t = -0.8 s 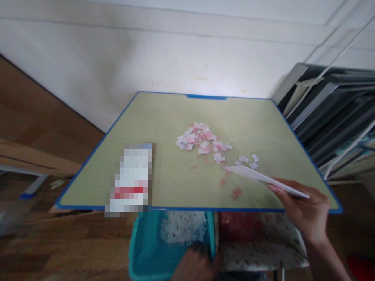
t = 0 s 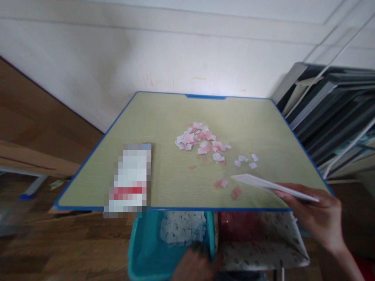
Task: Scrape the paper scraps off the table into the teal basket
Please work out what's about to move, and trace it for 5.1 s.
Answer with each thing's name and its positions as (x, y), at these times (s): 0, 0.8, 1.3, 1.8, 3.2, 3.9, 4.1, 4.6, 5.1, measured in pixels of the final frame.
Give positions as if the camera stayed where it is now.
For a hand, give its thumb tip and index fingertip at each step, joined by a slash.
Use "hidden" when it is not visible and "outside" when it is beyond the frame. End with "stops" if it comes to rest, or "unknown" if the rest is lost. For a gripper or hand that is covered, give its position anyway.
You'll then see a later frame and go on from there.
white plastic scraper: (274, 187) (266, 189) (269, 187) (268, 187) (269, 190) (293, 185) (295, 179) (285, 178) (263, 170)
right hand: (277, 195)/(273, 192) (269, 194)/(266, 192) (271, 193)/(267, 190) (269, 194)/(266, 191) (273, 197)/(263, 195) (296, 192)/(295, 189) (297, 186)/(297, 183) (286, 184)/(283, 185) (267, 175)/(264, 174)

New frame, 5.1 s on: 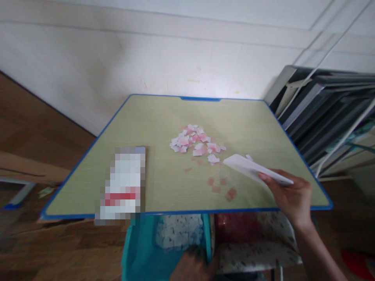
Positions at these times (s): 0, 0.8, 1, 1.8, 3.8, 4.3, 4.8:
white plastic scraper: (257, 170) (253, 181) (247, 168) (255, 174) (268, 163) (250, 167) (259, 172)
right hand: (260, 175)/(258, 174) (255, 185)/(249, 183) (251, 175)/(248, 173) (259, 180)/(255, 181) (276, 170)/(277, 169) (254, 173)/(251, 172) (262, 177)/(259, 176)

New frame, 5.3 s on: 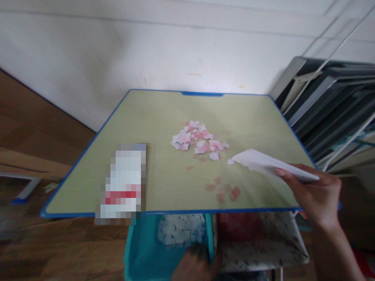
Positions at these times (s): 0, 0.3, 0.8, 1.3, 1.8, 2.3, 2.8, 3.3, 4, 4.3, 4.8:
white plastic scraper: (272, 165) (278, 166) (259, 169) (276, 167) (263, 169) (252, 159) (253, 168) (277, 161) (288, 153) (275, 158) (241, 176)
right hand: (277, 172)/(276, 171) (280, 171)/(278, 170) (264, 170)/(263, 171) (279, 172)/(278, 173) (265, 174)/(263, 173) (257, 164)/(256, 163) (255, 169)/(254, 170) (279, 166)/(280, 165) (291, 156)/(295, 157) (279, 162)/(282, 162) (242, 180)/(237, 178)

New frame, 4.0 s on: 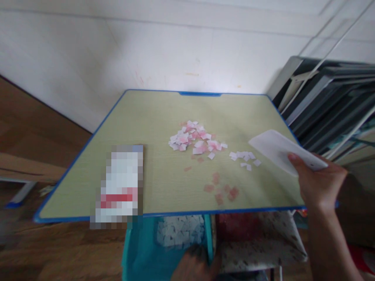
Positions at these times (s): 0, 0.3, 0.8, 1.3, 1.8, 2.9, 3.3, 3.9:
white plastic scraper: (285, 152) (273, 158) (239, 177) (213, 158) (230, 181) (212, 183) (201, 184) (234, 195)
pink paper scraps: (221, 190) (221, 190) (221, 190) (221, 190) (221, 190) (221, 190) (221, 190) (239, 199)
right hand: (288, 155)/(292, 156) (277, 162)/(279, 161) (240, 181)/(235, 178) (216, 162)/(211, 161) (234, 184)/(226, 183) (217, 184)/(210, 183) (205, 185)/(199, 184) (252, 190)/(233, 193)

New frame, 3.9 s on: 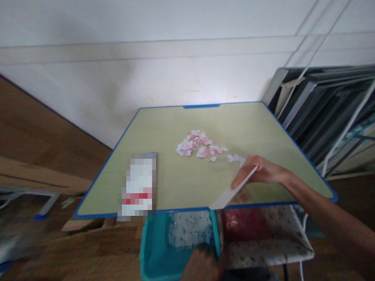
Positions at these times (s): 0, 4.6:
white plastic scraper: (233, 190) (238, 178)

